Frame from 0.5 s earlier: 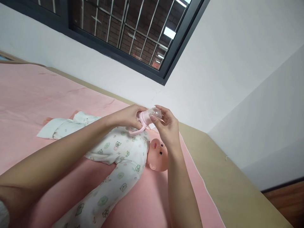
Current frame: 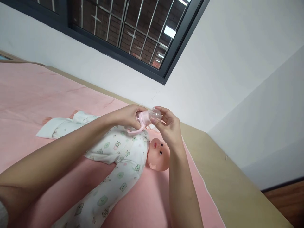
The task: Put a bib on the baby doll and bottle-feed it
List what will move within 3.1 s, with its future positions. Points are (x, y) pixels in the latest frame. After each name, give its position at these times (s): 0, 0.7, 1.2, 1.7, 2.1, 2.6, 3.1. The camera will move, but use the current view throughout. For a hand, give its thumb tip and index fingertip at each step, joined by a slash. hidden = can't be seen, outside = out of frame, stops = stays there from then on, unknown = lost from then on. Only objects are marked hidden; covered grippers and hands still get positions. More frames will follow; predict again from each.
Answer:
baby bottle with pink handles: (141, 118) (140, 118) (135, 110) (131, 105) (125, 109) (123, 111) (122, 111)
clear plastic bottle cap: (155, 115) (159, 112) (165, 130) (165, 135) stops
left hand: (142, 128)/(148, 123) (139, 126)/(146, 122) (139, 117)/(140, 105) (137, 112)/(133, 104) (127, 114)/(126, 107) (122, 116)/(124, 109) (120, 111)/(117, 101)
right hand: (150, 117)/(154, 108) (158, 114)/(161, 105) (168, 130)/(170, 124) (163, 132)/(171, 129) (169, 130)/(171, 131) stops

